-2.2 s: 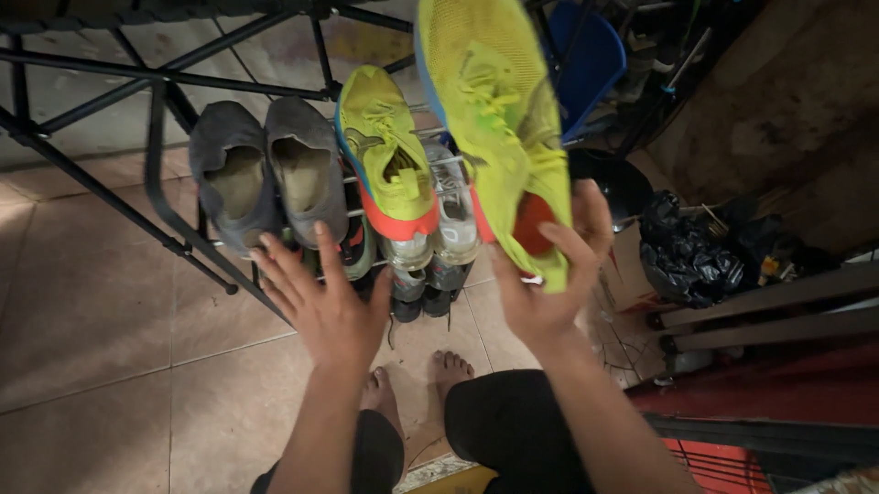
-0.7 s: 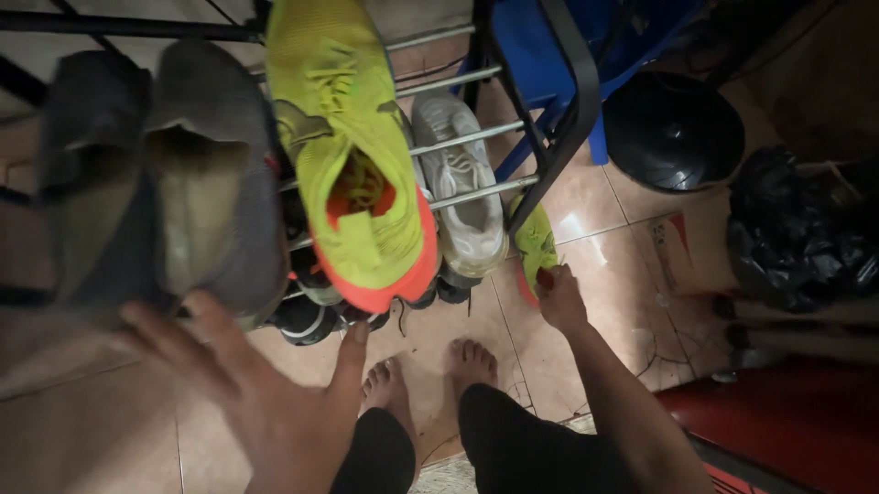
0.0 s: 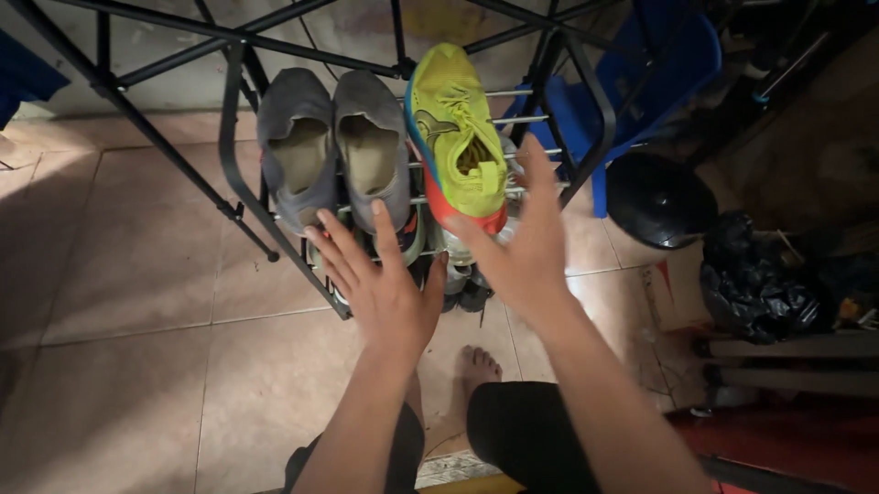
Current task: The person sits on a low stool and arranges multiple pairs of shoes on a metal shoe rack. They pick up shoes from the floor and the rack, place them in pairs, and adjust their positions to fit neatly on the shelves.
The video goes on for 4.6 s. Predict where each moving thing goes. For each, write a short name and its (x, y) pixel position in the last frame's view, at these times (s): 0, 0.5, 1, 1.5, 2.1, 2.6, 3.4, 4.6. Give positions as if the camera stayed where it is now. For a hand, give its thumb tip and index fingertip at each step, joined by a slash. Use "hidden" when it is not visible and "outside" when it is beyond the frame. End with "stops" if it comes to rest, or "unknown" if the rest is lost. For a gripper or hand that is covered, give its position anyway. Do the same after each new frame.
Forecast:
neon yellow running shoe: (456, 137) (467, 121) (725, 163) (552, 269) (524, 280) (523, 286) (516, 302) (516, 302)
pair of gray slip-on shoes: (334, 151) (334, 151) (334, 151) (334, 151) (334, 151) (334, 151) (334, 151) (359, 146)
left hand: (441, 252)/(377, 204) (440, 260)/(379, 202) (453, 253)/(385, 208) (457, 249)/(391, 201) (452, 258)/(374, 202) (450, 258)/(374, 201) (449, 255)/(383, 206) (412, 248)/(384, 213)
right hand: (449, 218)/(527, 141) (446, 217)/(509, 184) (657, 236)/(749, 250) (547, 296)/(573, 299) (514, 306)/(535, 294) (516, 319)/(528, 310) (607, 242)/(625, 223) (431, 258)/(441, 197)

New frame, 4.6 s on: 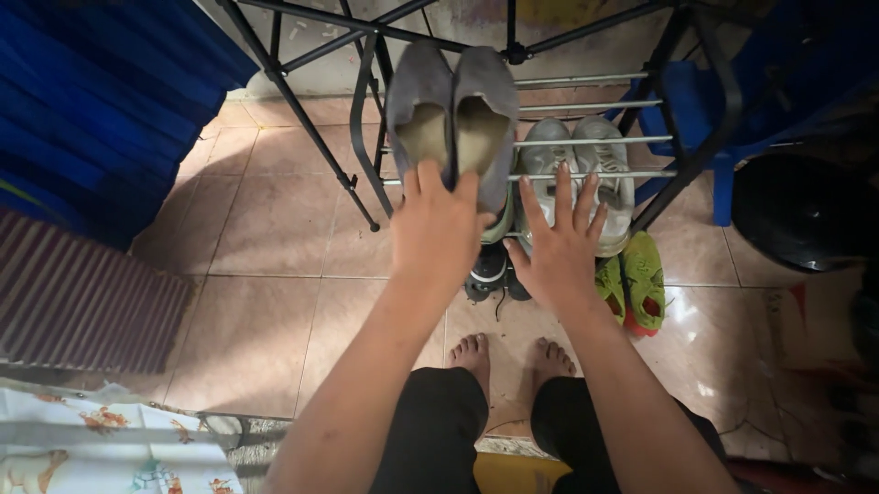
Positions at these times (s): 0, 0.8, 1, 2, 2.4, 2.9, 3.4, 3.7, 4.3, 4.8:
pair of gray slip-on shoes: (452, 126) (322, 305) (353, 294) (392, 251) stops
pair of white sneakers: (577, 178) (577, 178) (577, 178) (577, 178) (577, 178) (577, 178) (572, 171) (571, 173) (572, 256) (703, 328)
left hand: (487, 223)/(465, 187) (348, 376)/(326, 352) (369, 346)/(360, 314) (393, 285)/(405, 259) (389, 270)/(373, 244) (532, 253)/(509, 202) (528, 276)/(504, 224) (534, 265)/(502, 215) (502, 271)/(500, 214) (504, 257)/(498, 211)
right hand: (507, 238)/(523, 178) (505, 245)/(522, 178) (506, 245)/(524, 176) (514, 240)/(530, 179) (520, 243)/(526, 195) (539, 246)/(552, 188) (548, 230)/(565, 189) (551, 221)/(566, 189) (576, 327)/(595, 293) (789, 400)/(777, 368)

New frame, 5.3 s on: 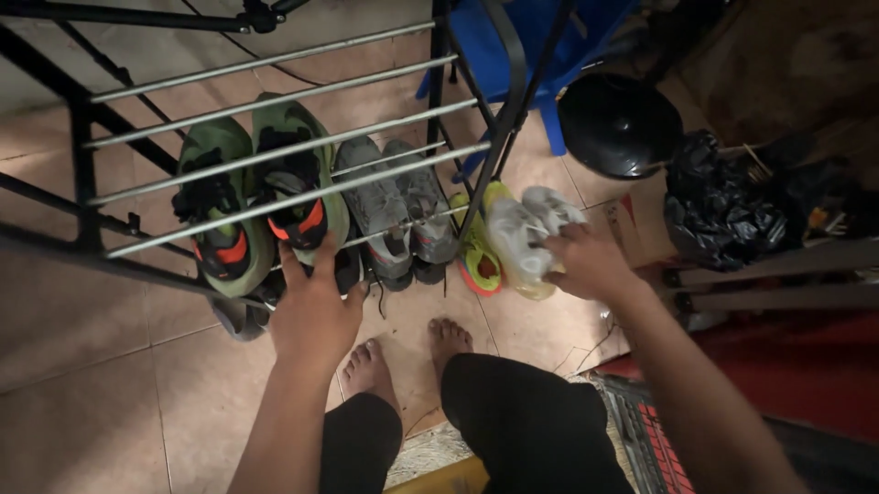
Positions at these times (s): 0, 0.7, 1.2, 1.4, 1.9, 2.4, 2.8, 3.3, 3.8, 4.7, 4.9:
pair of white sneakers: (533, 236) (494, 223) stops
pair of green, black and orange sneakers: (257, 189) (257, 189) (257, 189) (257, 189) (261, 186) (288, 230) (254, 379) (145, 414) (207, 298) (217, 285) (224, 294)
left hand: (364, 289)/(332, 238) (369, 286)/(337, 233) (355, 292)/(319, 234) (349, 278)/(309, 231) (327, 266)/(291, 216) (332, 309)/(293, 272) outside/(185, 455) (159, 455)/(116, 429) (230, 336)/(201, 332) (243, 316)/(210, 293) (163, 302)/(131, 288)
right hand: (545, 281)/(543, 249) (491, 277)/(490, 234) (402, 268)/(392, 222) (344, 226)/(344, 157) (364, 235)/(353, 162) (363, 236)/(356, 157) (369, 221)/(363, 157) (351, 231)/(361, 150) (374, 246)/(365, 163) (379, 244)/(379, 159) (410, 235)/(371, 169)

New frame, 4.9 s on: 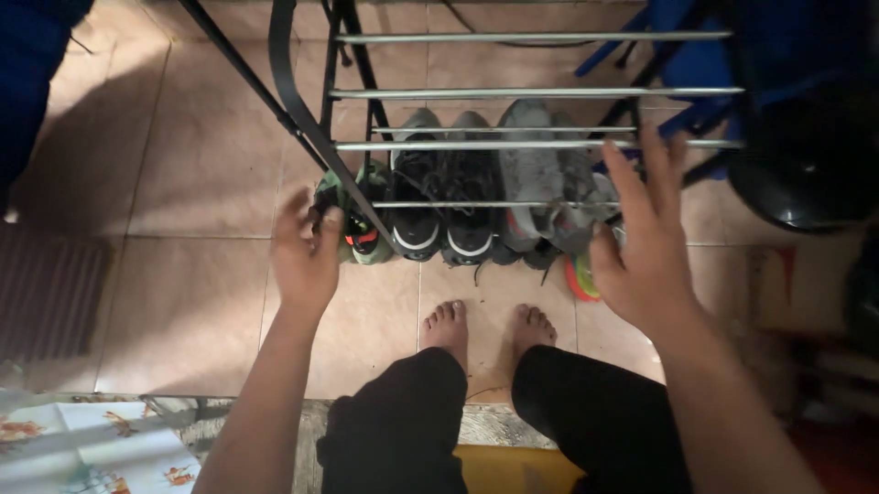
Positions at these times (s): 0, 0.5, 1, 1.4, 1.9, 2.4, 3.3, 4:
pair of gray sneakers with red marks: (547, 172) (547, 172) (552, 177) (543, 177) (546, 179) (546, 179) (552, 227) (594, 311)
left hand: (333, 213)/(305, 191) (535, 250)/(520, 232) (509, 274)/(489, 208) (515, 276)/(490, 207) (517, 277)/(489, 206) (516, 283)/(490, 206) (516, 296)/(492, 202) (496, 279)/(492, 205)
right hand: (601, 225)/(607, 145) (590, 284)/(571, 228) (548, 267)/(544, 221) (550, 255)/(549, 224) (560, 246)/(551, 218) (551, 249)/(547, 218) (572, 276)/(567, 251) (653, 360)/(647, 316)

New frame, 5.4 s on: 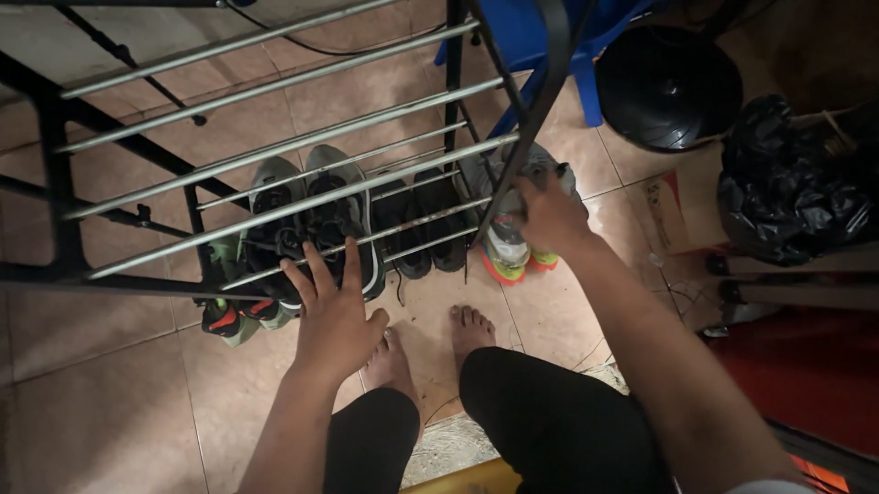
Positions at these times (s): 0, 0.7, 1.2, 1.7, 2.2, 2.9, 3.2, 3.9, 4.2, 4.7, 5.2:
pair of black sneakers with white trim: (313, 224) (313, 224) (313, 224) (313, 224) (313, 224) (304, 231) (318, 222) (340, 338) (313, 416) outside (146, 342)
left hand: (380, 317)/(348, 244) (385, 309)/(347, 244) (409, 312)/(369, 252) (402, 312)/(365, 254) (380, 316)/(342, 258) (353, 323)/(325, 272) (354, 298)/(339, 258) (375, 412)/(350, 367) outside/(296, 428) outside (188, 391)/(153, 373)
right hand: (506, 219)/(513, 181) (525, 211)/(534, 172) (551, 189)/(565, 164) (541, 199)/(573, 136) (533, 228)/(545, 186) (402, 296)/(364, 239) (410, 303)/(375, 240) (414, 302)/(365, 247) (416, 298)/(366, 251) (415, 290)/(371, 238) (394, 291)/(361, 236)

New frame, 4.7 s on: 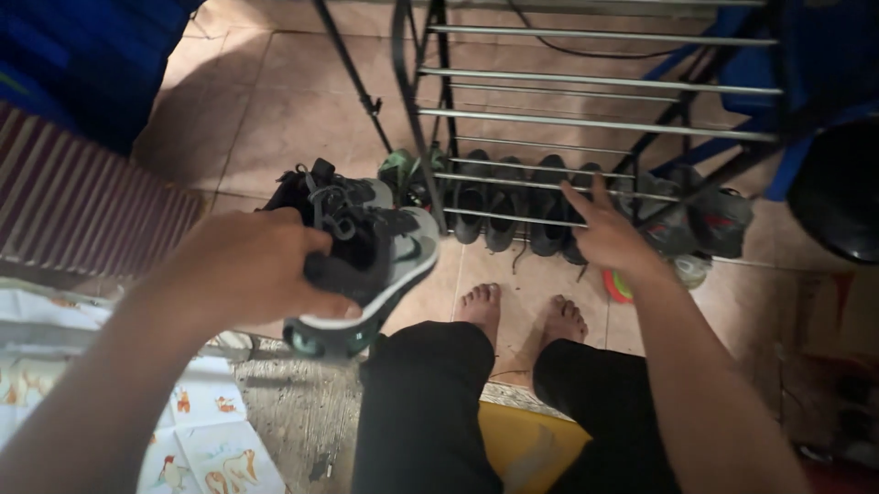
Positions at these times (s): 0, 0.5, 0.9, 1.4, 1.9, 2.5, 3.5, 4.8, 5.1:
pair of black sneakers with white trim: (350, 254) (363, 186) (381, 167) (393, 164) stops
left hand: (351, 315)/(324, 274) (376, 231)/(354, 209) (397, 209)/(380, 188) (421, 201)/(398, 182) (412, 202)/(390, 161) (502, 195)/(495, 172) (568, 171)/(587, 167) (507, 247)/(523, 200) (518, 230)/(519, 185)
right hand: (585, 233)/(563, 181) (567, 227)/(558, 176) (562, 225)/(554, 175) (564, 227)/(554, 172) (552, 233)/(553, 174) (515, 280)/(494, 245) (548, 225)/(556, 176) (524, 294)/(522, 259) (538, 262)/(544, 231)

